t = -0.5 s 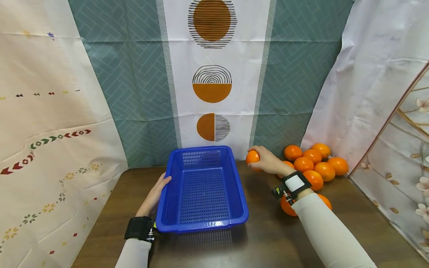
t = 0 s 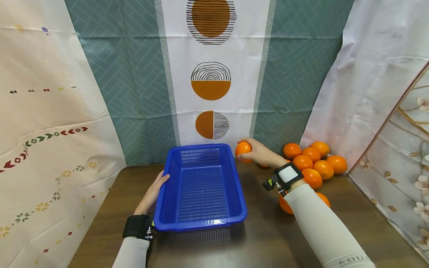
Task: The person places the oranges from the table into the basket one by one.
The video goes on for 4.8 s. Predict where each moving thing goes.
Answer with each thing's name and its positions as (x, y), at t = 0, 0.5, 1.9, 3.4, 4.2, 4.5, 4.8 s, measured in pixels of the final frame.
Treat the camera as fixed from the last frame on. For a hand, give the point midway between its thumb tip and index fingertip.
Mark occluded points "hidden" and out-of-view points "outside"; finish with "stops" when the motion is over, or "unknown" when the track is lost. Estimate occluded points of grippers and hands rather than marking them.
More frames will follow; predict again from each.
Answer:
orange: (242, 152) (231, 147) (204, 153) (189, 168) (184, 167) stops

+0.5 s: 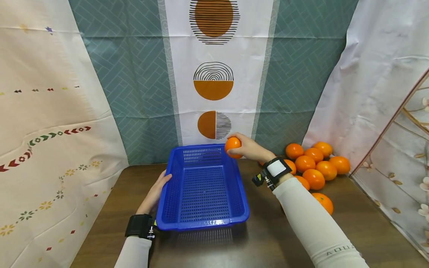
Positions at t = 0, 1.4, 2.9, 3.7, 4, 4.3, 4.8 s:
orange: (234, 147) (206, 153) (191, 167) stops
right hand: (225, 144) (198, 152) (184, 169) (182, 166) stops

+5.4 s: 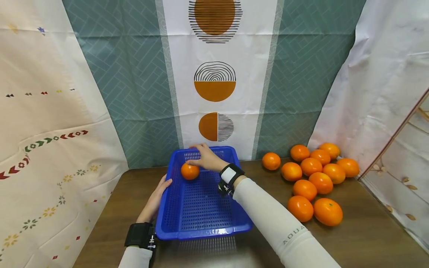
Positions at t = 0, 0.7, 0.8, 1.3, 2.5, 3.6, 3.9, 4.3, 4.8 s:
right hand: (185, 155) (204, 131) (209, 128) (233, 123) (259, 143) (259, 156) (261, 159) (262, 162) (263, 162)

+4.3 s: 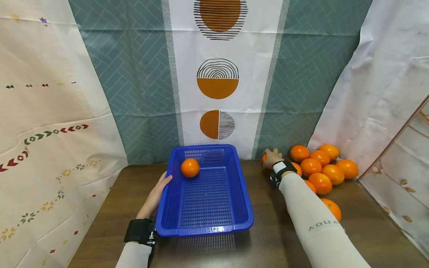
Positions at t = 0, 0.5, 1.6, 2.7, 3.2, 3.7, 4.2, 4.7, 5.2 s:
orange: (269, 160) (269, 159) (267, 156) (243, 136) (230, 137) (223, 142) (214, 148) (212, 153) (210, 157)
right hand: (262, 161) (263, 161) (260, 157) (236, 133) (223, 134) (215, 140) (206, 146) (205, 152) (202, 157)

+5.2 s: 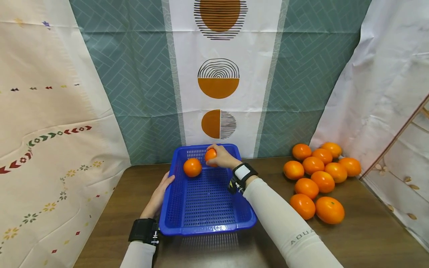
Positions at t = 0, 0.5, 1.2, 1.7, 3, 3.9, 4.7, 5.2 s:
orange: (212, 156) (210, 160) (211, 167) stops
right hand: (205, 157) (202, 162) (204, 167) (204, 168) (202, 165) (201, 158) (203, 138) (218, 126)

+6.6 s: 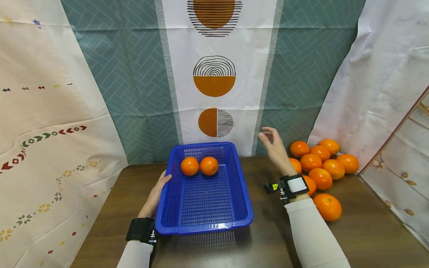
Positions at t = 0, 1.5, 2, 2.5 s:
right hand: (260, 131) (285, 143) (289, 148) (288, 154)

